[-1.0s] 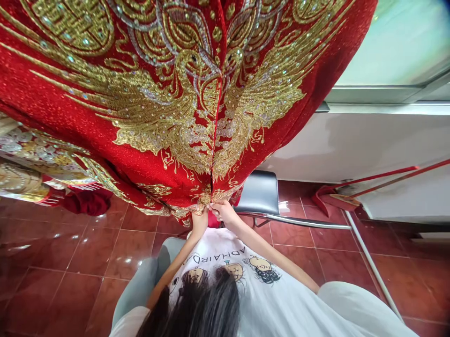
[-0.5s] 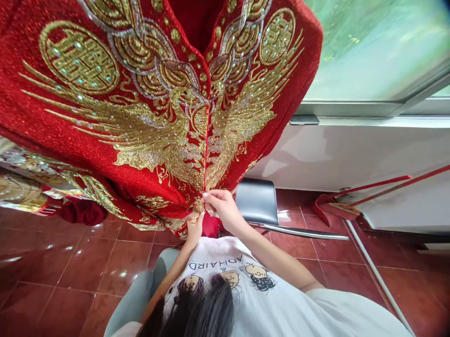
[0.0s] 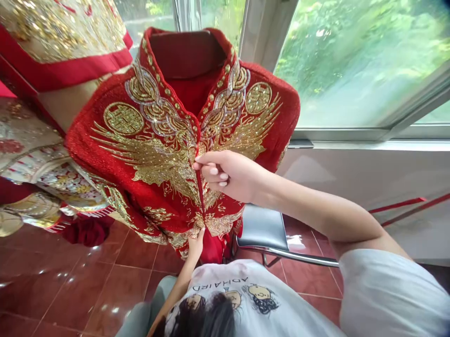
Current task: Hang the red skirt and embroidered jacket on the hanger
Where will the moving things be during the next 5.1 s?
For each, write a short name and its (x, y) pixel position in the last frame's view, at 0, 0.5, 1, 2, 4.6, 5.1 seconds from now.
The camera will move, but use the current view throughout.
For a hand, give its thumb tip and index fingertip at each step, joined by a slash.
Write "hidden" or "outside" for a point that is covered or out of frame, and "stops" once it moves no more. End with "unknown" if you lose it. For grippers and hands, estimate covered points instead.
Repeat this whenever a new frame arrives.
red jacket with gold embroidery: (190, 164) (191, 169) (191, 172) (200, 179) hidden hidden
red drawstring skirt: (214, 249) (214, 249) (214, 249) (214, 249) (214, 249) (216, 188)
left hand: (204, 227)/(201, 228) (202, 223)/(200, 223) (190, 247)/(191, 236) (113, 131)/(86, 113) (151, 184)/(144, 177) (194, 211)/(201, 215)
right hand: (196, 161)/(197, 168) (189, 128)/(192, 125) (224, 110)/(225, 130) (296, 101)/(299, 93) unknown

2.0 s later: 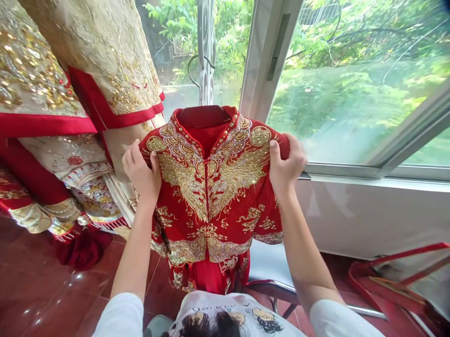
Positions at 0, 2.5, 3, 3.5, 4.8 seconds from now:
red jacket with gold embroidery: (210, 192) hidden hidden (320, 293) (320, 293)
red drawstring skirt: (210, 276) (210, 276) (221, 209) (215, 204) (219, 212)
left hand: (153, 154)/(139, 142) (170, 195)/(165, 189) (200, 228)/(205, 233) (188, 180)/(193, 172) (198, 217)/(192, 220)

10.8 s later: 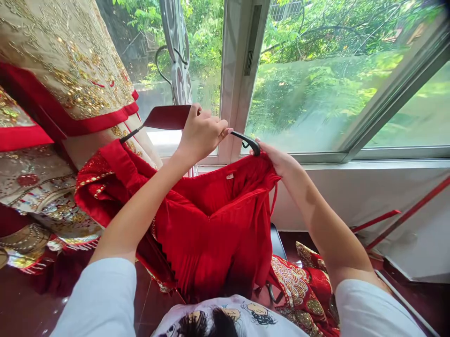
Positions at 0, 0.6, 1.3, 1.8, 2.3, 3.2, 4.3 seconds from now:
red drawstring skirt: hidden (215, 217) (196, 226) (191, 229) (192, 226) (193, 221) (206, 208)
dark red hanger with metal hook: (176, 117) (177, 115) (185, 117) (173, 121) (171, 121) (173, 122) (169, 118)
left hand: (229, 130)/(226, 132) (231, 126)/(224, 137) (181, 122)/(183, 115) (109, 145)/(115, 155) unknown

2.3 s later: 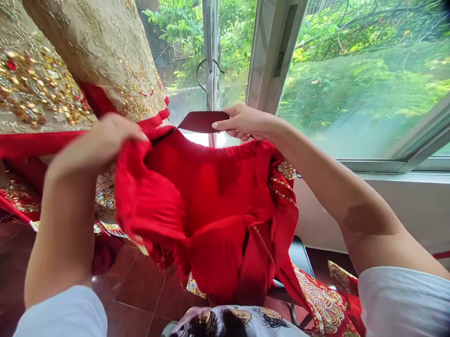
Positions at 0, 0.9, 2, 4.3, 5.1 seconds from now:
red drawstring skirt: (217, 222) (218, 218) (234, 206) (226, 215) (219, 210)
right hand: (210, 130)/(221, 126) (213, 128)/(220, 128) (278, 103)/(278, 115) (297, 217)/(301, 216) (219, 176)/(223, 190)

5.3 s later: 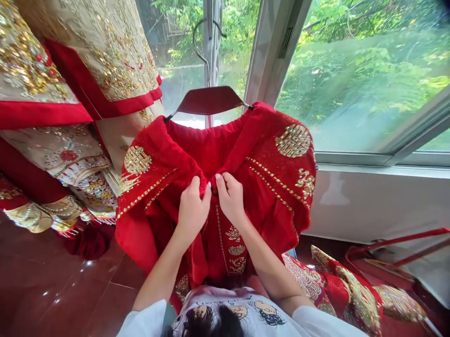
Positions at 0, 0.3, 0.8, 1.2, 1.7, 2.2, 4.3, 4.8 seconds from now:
red drawstring skirt: (214, 201) (221, 191) (225, 188) (222, 194) (222, 190) (223, 189) stops
left hand: (207, 184)/(202, 192) (220, 148)/(206, 166) (209, 214)/(200, 213) (210, 216)/(206, 210) (211, 230)/(209, 235) (208, 234)/(207, 238) (212, 216)/(215, 219) (211, 210)/(215, 214)
right hand: (218, 176)/(220, 189) (222, 161)/(229, 176) (208, 186)/(216, 188) (208, 187)/(215, 191) (220, 224)/(221, 228) (210, 232)/(210, 236) unknown

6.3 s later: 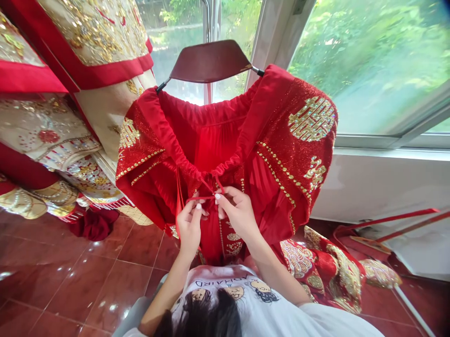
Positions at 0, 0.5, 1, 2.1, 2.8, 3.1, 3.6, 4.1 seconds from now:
red drawstring skirt: (225, 178) (229, 172) (227, 169) (230, 180) (223, 178) (224, 177) (226, 186) (226, 185)
left hand: (202, 204)/(206, 200) (222, 181)/(213, 180) (201, 191)/(189, 186) (169, 175)/(167, 182) (194, 164)/(193, 155) (211, 149)/(204, 147) (203, 145)/(206, 149) (198, 144)/(200, 148)
right hand: (214, 195)/(213, 197) (229, 195)/(230, 200) (225, 196)/(226, 201) (252, 169)/(247, 169) (255, 146)/(251, 146) (240, 143)/(236, 140) (219, 146)/(221, 149) (227, 140)/(232, 148)

